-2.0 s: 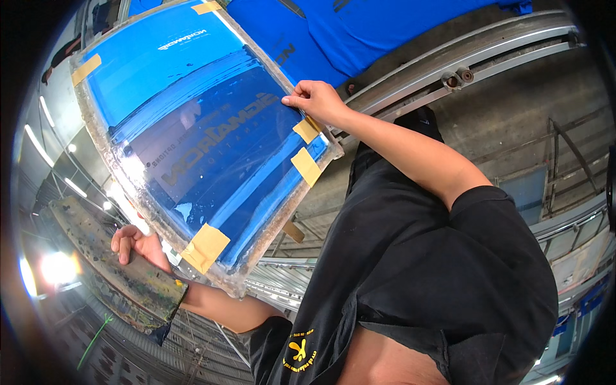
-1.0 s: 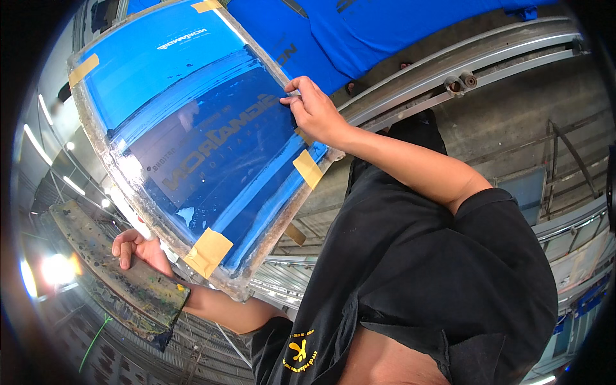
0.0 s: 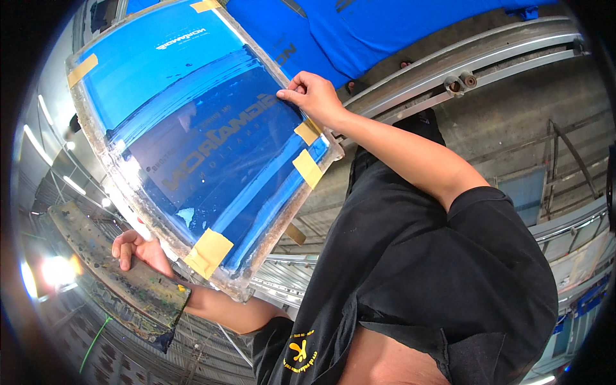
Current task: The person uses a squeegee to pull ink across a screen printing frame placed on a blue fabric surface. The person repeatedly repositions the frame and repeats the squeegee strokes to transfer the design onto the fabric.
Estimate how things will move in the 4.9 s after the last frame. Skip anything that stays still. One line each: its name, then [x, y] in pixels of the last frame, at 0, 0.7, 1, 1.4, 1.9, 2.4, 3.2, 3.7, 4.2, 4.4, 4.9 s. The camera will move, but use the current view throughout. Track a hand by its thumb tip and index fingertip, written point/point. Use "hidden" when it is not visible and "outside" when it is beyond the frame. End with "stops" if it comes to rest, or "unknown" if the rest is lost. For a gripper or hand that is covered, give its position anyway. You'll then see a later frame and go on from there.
screen printing frame with blue mesh: [200, 136] [199, 136] [199, 135] [199, 136] [199, 135] [200, 136] [198, 113] [174, 84] [312, 0] outside outside
ink-stained wooden squeegee: [116, 275] [115, 276] [114, 276] [114, 276] [113, 276] [116, 279] [105, 256] [143, 248] [239, 255] [255, 260] [219, 241]
left hand: [114, 266]/[113, 254] [113, 264]/[114, 256] [112, 268]/[114, 259] [113, 269]/[115, 260] [113, 265]/[111, 253] [118, 269]/[118, 259] [112, 259]/[110, 239] [150, 252]/[150, 241] [239, 262]/[240, 250] [257, 269]/[255, 256] [215, 251]/[218, 236]
right hand: [279, 96]/[293, 93] [281, 99]/[288, 96] [279, 99]/[290, 98] [276, 99]/[286, 101] [277, 92]/[286, 93] [275, 97]/[282, 96] [279, 82]/[289, 96] [96, 133]/[147, 30] outside outside [573, 101]/[506, 3]

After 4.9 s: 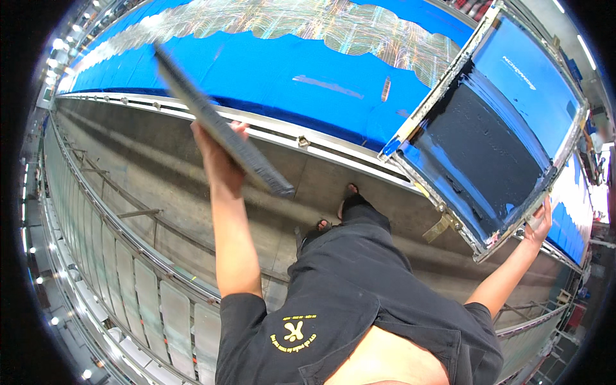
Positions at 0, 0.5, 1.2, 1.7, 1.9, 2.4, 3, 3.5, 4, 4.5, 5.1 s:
screen printing frame with blue mesh: [493, 125] [473, 110] [480, 137] [477, 154] [464, 150] [478, 137] stops
ink-stained wooden squeegee: [219, 125] [396, 79] [425, 105] [448, 130] [440, 124] [246, 114] [185, 136] [190, 136] [188, 136] [186, 137] [178, 136]
left hand: [193, 124]/[224, 122] [380, 56]/[404, 73] [405, 86]/[423, 109] [432, 108]/[441, 131] [424, 105]/[435, 121] [218, 109]/[254, 124] [197, 131]/[198, 138] [203, 134]/[204, 136] [203, 134]/[203, 137] [199, 134]/[201, 137] [187, 131]/[187, 136]
right hand: [547, 202]/[543, 191] [540, 161]/[533, 153] [541, 161]/[536, 165] [531, 177]/[526, 184] [522, 176]/[515, 181] [460, 144]/[462, 135] [360, 132]/[371, 117] [355, 129]/[365, 113] [354, 129]/[364, 113] [366, 131]/[377, 117] [486, 115]/[483, 114]

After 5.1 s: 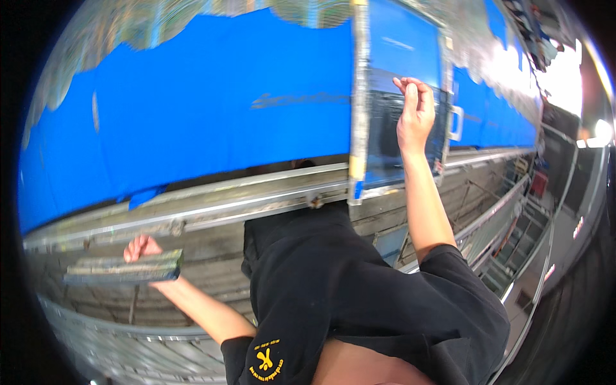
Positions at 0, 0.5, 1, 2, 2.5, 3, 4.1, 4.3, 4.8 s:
screen printing frame with blue mesh: [399, 93] [399, 93] [399, 93] [378, 66] [352, 69] [363, 77] [403, 79] stops
ink-stained wooden squeegee: [125, 269] [132, 277] [215, 198] [298, 103] [237, 108] [382, 60] [368, 55] [367, 90] [365, 149]
left hand: [124, 255]/[129, 260] [130, 256]/[139, 264] [230, 185]/[237, 161] [264, 94]/[296, 82] [190, 118]/[219, 98] [375, 68]/[357, 49] [338, 59]/[310, 43] [327, 103]/[315, 84] [329, 158]/[311, 145]
right hand: [411, 86]/[406, 81] [439, 77]/[423, 75] [453, 97]/[457, 91] [451, 76]/[444, 71] [428, 74]/[421, 71] [433, 74]/[415, 72] [396, 68]/[408, 63] [395, 105]/[407, 96] [397, 152]/[409, 143]

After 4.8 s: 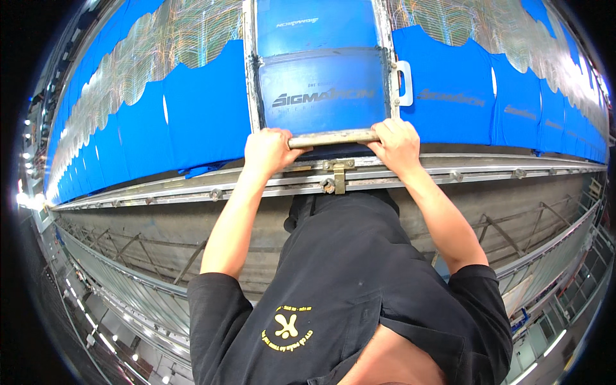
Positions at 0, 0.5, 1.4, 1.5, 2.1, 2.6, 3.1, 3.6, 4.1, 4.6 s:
screen printing frame with blue mesh: [323, 65] [323, 65] [328, 66] [327, 66] [220, 82] [215, 88] [218, 90] [221, 89] [223, 86] [212, 91]
ink-stained wooden squeegee: [332, 140] [331, 65] [339, 141] [339, 141] [226, 159] [201, 113] [211, 91] [223, 158] [205, 97] [205, 81]
left hand: [301, 148]/[286, 138] [310, 74]/[281, 68] [295, 154]/[293, 141] [293, 154]/[294, 142] [218, 170]/[218, 152] [193, 126]/[194, 109] [202, 100]/[206, 88] [219, 176]/[217, 157] [195, 107]/[195, 94] [188, 97]/[177, 90]
right hand: [371, 142]/[377, 130] [365, 70]/[375, 61] [409, 63]/[411, 61] [409, 62]/[411, 60] [304, 61]/[308, 56] [297, 59]/[297, 59] [293, 61]/[293, 63] [291, 57]/[292, 59] [296, 59]/[292, 62] [226, 78]/[245, 55]

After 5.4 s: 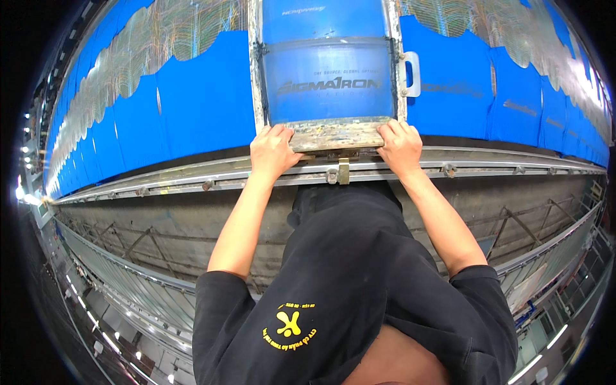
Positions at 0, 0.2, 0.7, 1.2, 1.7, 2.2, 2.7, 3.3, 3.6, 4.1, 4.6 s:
ink-stained wooden squeegee: [336, 136] [334, 105] [331, 58] [334, 129] [328, 73] [325, 53] [333, 133] [341, 139] [331, 141] [332, 143] [325, 127]
left hand: [302, 148]/[291, 133] [305, 119]/[280, 107] [306, 69]/[279, 61] [296, 146]/[287, 128] [301, 87]/[271, 82] [296, 65]/[274, 57] [294, 151]/[284, 133] [324, 156]/[334, 132] [313, 159]/[325, 134] [299, 163]/[312, 137] [289, 145]/[306, 118]
right hand: [377, 141]/[381, 133] [374, 112]/[386, 103] [367, 62]/[380, 53] [375, 137]/[379, 127] [369, 79]/[383, 70] [362, 61]/[376, 52] [376, 142]/[381, 131] [413, 53]/[418, 49] [414, 48]/[421, 43] [403, 53]/[410, 49] [400, 48]/[407, 46]

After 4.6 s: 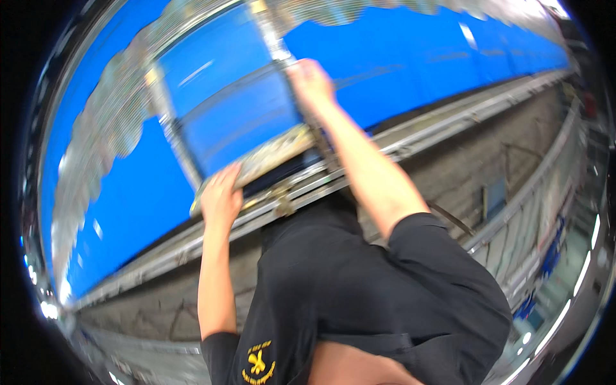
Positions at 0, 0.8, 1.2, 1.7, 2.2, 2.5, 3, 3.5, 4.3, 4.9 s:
screen printing frame with blue mesh: [236, 104] [236, 112] [232, 111] [233, 111] [226, 112] stops
ink-stained wooden squeegee: [255, 166] [233, 102] [262, 174] [225, 101] [229, 96] [237, 113] [263, 169] [233, 100] [254, 154] [235, 103]
left hand: [234, 191]/[237, 165] [227, 116]/[223, 99] [261, 194]/[261, 171] [223, 111]/[221, 98] [204, 121]/[191, 122] [215, 138]/[198, 131] [241, 196]/[223, 184] [212, 122]/[192, 124] [232, 181]/[211, 181] [214, 128]/[196, 129]
right hand: [291, 69]/[300, 62] [315, 58]/[305, 66] [311, 54]/[301, 61] [320, 56]/[307, 64] [261, 89]/[271, 70] [280, 96]/[277, 87] [308, 152]/[306, 145] [270, 85]/[279, 73] [290, 144]/[300, 132] [273, 88]/[277, 75]

